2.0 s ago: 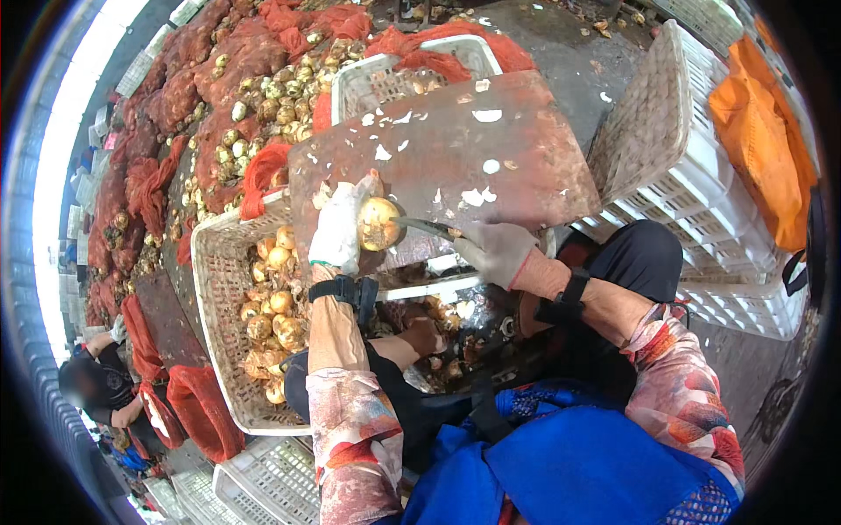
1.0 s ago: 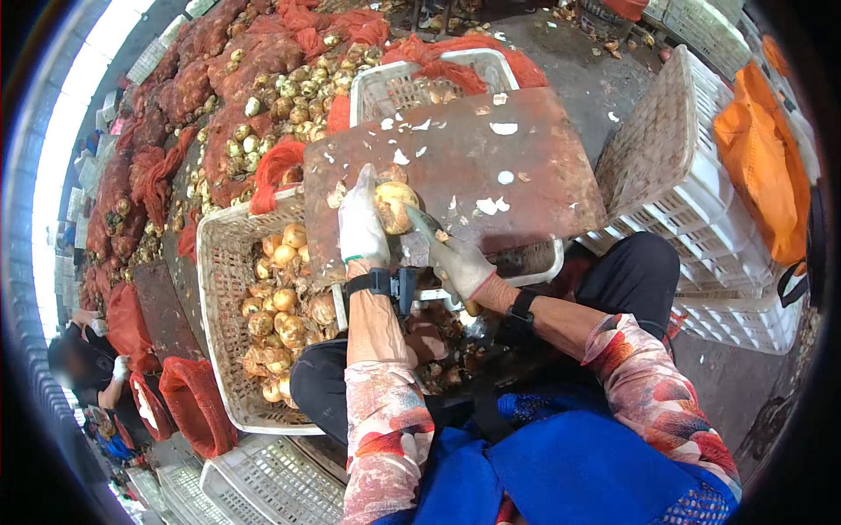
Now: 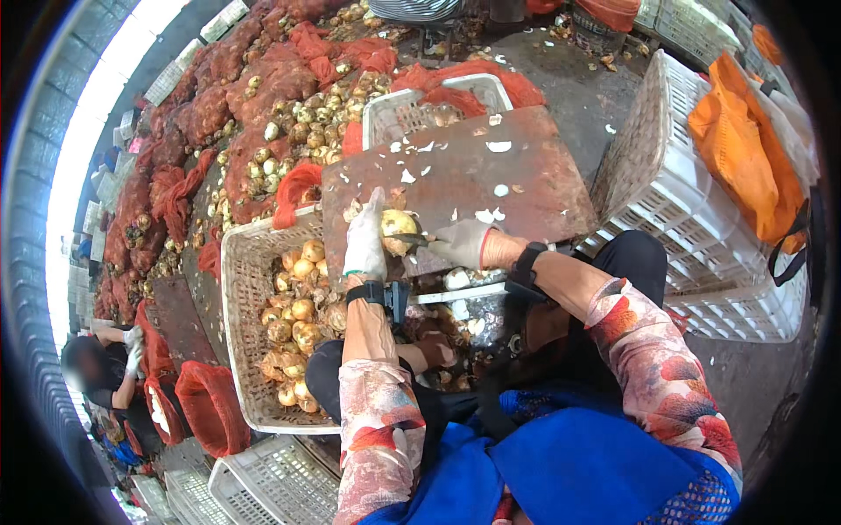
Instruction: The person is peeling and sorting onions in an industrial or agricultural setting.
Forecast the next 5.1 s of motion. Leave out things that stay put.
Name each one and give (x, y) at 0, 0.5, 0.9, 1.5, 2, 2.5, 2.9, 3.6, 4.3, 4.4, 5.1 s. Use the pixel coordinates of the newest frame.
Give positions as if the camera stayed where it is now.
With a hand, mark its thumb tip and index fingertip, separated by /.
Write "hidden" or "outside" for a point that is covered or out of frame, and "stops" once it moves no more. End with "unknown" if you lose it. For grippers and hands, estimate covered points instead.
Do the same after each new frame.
curved knife with wooden handle: (418, 240) (421, 247) (417, 248) (412, 271) (417, 260) (423, 241) (414, 247) (433, 246) (411, 246) (408, 248) (417, 253)
large pale onion: (398, 232) (394, 232) (393, 234) (386, 236) (383, 239) (390, 239) (387, 241) (381, 244) (394, 241) (391, 243) (385, 233)
left hand: (375, 195)/(387, 193) (369, 192)/(385, 198) (388, 212)/(388, 201) (378, 213)/(382, 198) (370, 211)/(375, 210) (373, 202)/(375, 198) (370, 205)/(373, 206) (358, 217)/(371, 222) (374, 219)/(386, 223) (374, 220)/(385, 225) (365, 206)/(379, 210)
right hand: (430, 249)/(439, 249) (435, 253)/(437, 248) (441, 256)/(438, 251) (439, 272)/(444, 267) (445, 266)/(451, 258) (427, 268)/(432, 258) (421, 268)/(425, 264) (443, 272)/(450, 266) (422, 281)/(425, 276) (420, 278)/(424, 275) (420, 282)/(431, 271)

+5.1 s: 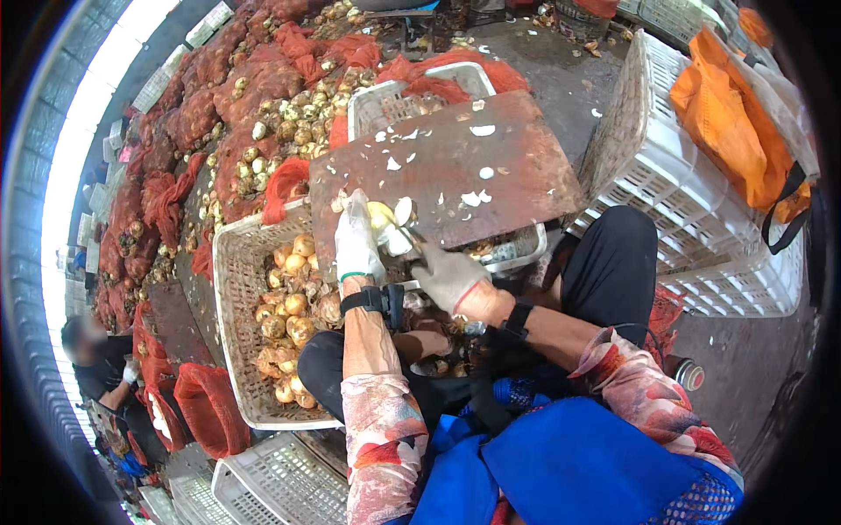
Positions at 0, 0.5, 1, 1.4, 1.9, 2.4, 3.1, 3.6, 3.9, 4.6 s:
curved knife with wooden handle: (410, 238) (382, 199) (380, 195) (389, 193) (401, 190) (405, 188) (404, 198) (409, 192) (406, 193) (400, 167)
large pale onion: (378, 219) (384, 213) (381, 210) (381, 223) (390, 215) (399, 211) (387, 218) (393, 216) (388, 218) (380, 231)
white onion peel piece: hidden hidden hidden (417, 189) (436, 161) stops
left hand: (358, 193)/(372, 198) (366, 197)/(375, 196) (376, 196)/(370, 196) (356, 207)/(364, 205) (373, 200)/(381, 199) (375, 194)/(382, 194) (365, 213)/(367, 208) (370, 211)/(370, 204) (366, 209)/(368, 206) (360, 217)/(361, 212)
right hand: (414, 267)/(425, 256) (398, 223)/(405, 215) (404, 212)/(407, 204) (432, 183)/(437, 179) (411, 214)/(418, 206) (414, 209)/(418, 207) (405, 228)/(417, 218) (414, 219)/(421, 215) (413, 220)/(419, 216) (408, 196)/(413, 182)

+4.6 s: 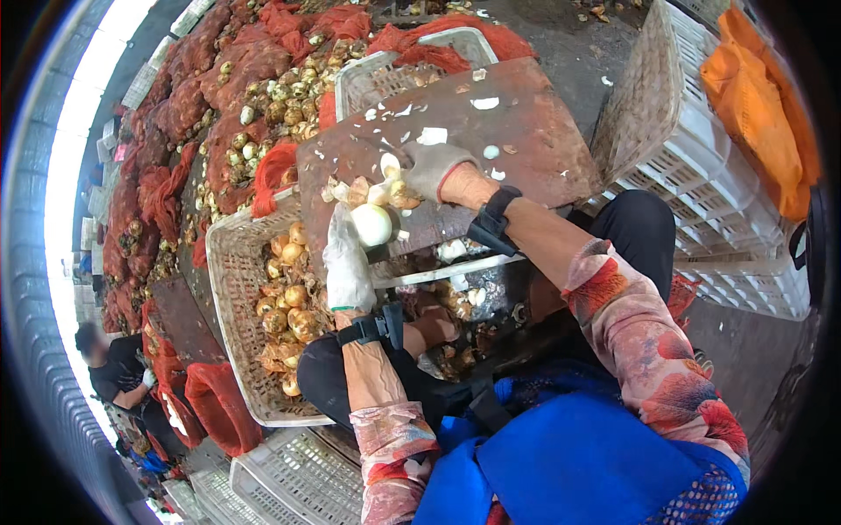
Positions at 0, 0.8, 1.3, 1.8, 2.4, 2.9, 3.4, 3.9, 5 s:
curved knife with wooden handle: (389, 148) (368, 177) (394, 181) (415, 182) (407, 157) (386, 171) (405, 152) (429, 136) (411, 162)
large pale onion: (371, 224) (383, 224) (375, 220) (407, 193) (388, 187) (374, 199) (374, 217) (377, 210) (390, 212)
left hand: (345, 214)/(349, 204) (362, 203)/(357, 192) (354, 199)/(359, 194) (400, 186)/(385, 178) (374, 168)/(384, 169) (382, 179)/(391, 171) (344, 204)/(362, 208) (338, 196)/(350, 193) (368, 195)/(381, 201)
right hand: (400, 181)/(405, 164) (401, 193)/(406, 191) (406, 196)/(417, 185) (417, 215)/(428, 202) (415, 183)/(425, 175) (415, 182)/(421, 175) (425, 177)/(431, 171) (428, 165)/(433, 157) (415, 188)/(425, 177)

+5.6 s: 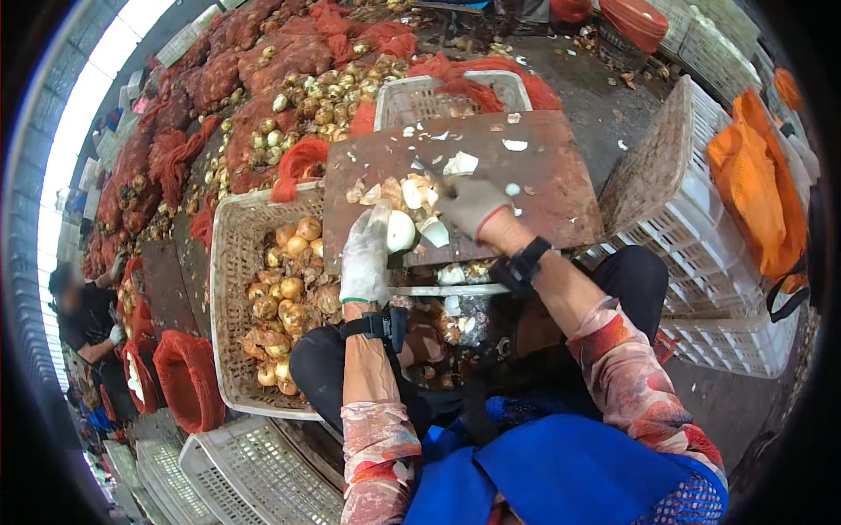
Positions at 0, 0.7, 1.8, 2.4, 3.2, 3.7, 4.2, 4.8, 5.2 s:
curved knife with wooden handle: (435, 177) (417, 187) (380, 194) (485, 188) (498, 211) (468, 211) (434, 176) (433, 179) (437, 173)
large pale onion: (397, 231) (393, 226) (228, 408) (234, 484) (193, 476) stops
left hand: (382, 215)/(382, 210) (372, 215)/(374, 206) (241, 325)/(273, 279) (233, 465)/(238, 444) (251, 366)/(266, 363) (270, 317)/(280, 315) (281, 303)/(281, 301) (281, 291)/(272, 291) (337, 234)/(335, 231)
right hand: (443, 202)/(451, 198) (415, 213)/(426, 221) (379, 222)/(384, 220) (492, 215)/(490, 213) (509, 229)/(513, 228) (478, 233)/(489, 227) (445, 188)/(458, 201) (448, 191)/(459, 204) (452, 184)/(464, 196)

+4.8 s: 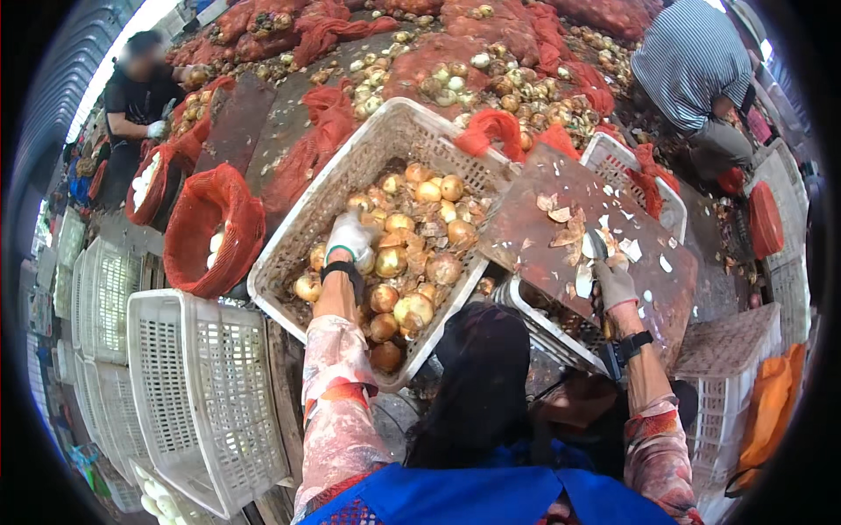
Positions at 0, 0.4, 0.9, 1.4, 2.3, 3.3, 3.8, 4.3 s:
left hand: (386, 224)/(374, 217) (497, 225)/(490, 219) (354, 253)/(337, 244) (395, 223)/(380, 219) (352, 228)/(352, 213) (386, 222)/(379, 218) (425, 242)/(400, 249) (415, 299)/(431, 280)

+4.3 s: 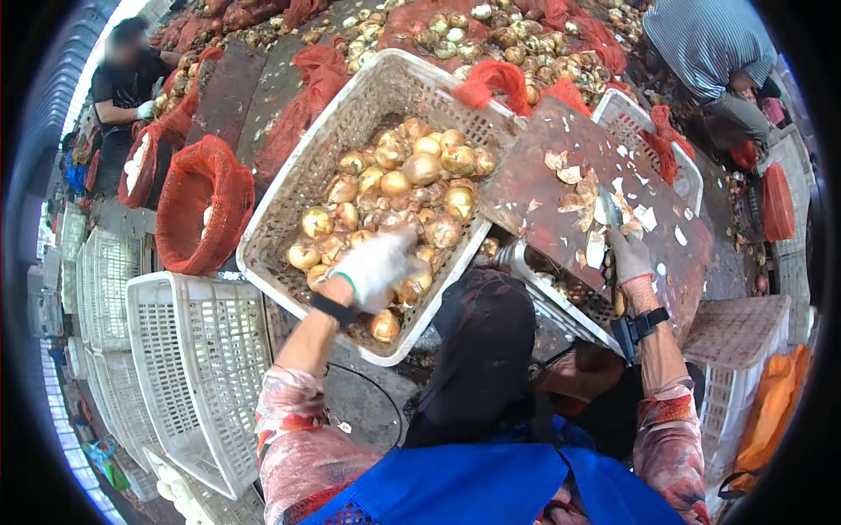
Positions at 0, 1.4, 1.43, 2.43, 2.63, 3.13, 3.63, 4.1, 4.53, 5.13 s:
curved knife with wooden handle: (611, 213) (612, 210) (611, 208) (612, 211) (614, 211) (609, 207) (613, 206) (608, 204) (568, 219) (606, 161)
golden-brown onion: (384, 325) (384, 325) (384, 325) (384, 325) (384, 325) (384, 325) (384, 325) (385, 276) (387, 211) hidden
golden-brown onion: (378, 294) (378, 294) (378, 294) hidden hidden (328, 195) (318, 195) (318, 195) hidden hidden
pile of onion skins: (590, 203) (590, 203) (590, 203) (590, 203) (590, 203) (590, 203) (590, 203) (590, 203) (597, 209) (657, 166)
left hand: (398, 270)/(415, 248) (364, 235)/(357, 229) (374, 243)/(369, 234) (407, 293)/(403, 291) (401, 301)/(395, 296) (335, 210)/(328, 204) (392, 299)/(384, 291) (387, 328)/(386, 320) (382, 211)/(388, 202) (532, 173)/(522, 155)
right hand: (609, 228)/(606, 244) (612, 226)/(608, 243) (613, 226)/(609, 243) (610, 226)/(605, 240) (610, 227)/(606, 241) (610, 223)/(605, 238) (610, 222)/(608, 238) (608, 222)/(602, 236) (571, 256)/(565, 246) (617, 170)/(613, 188)

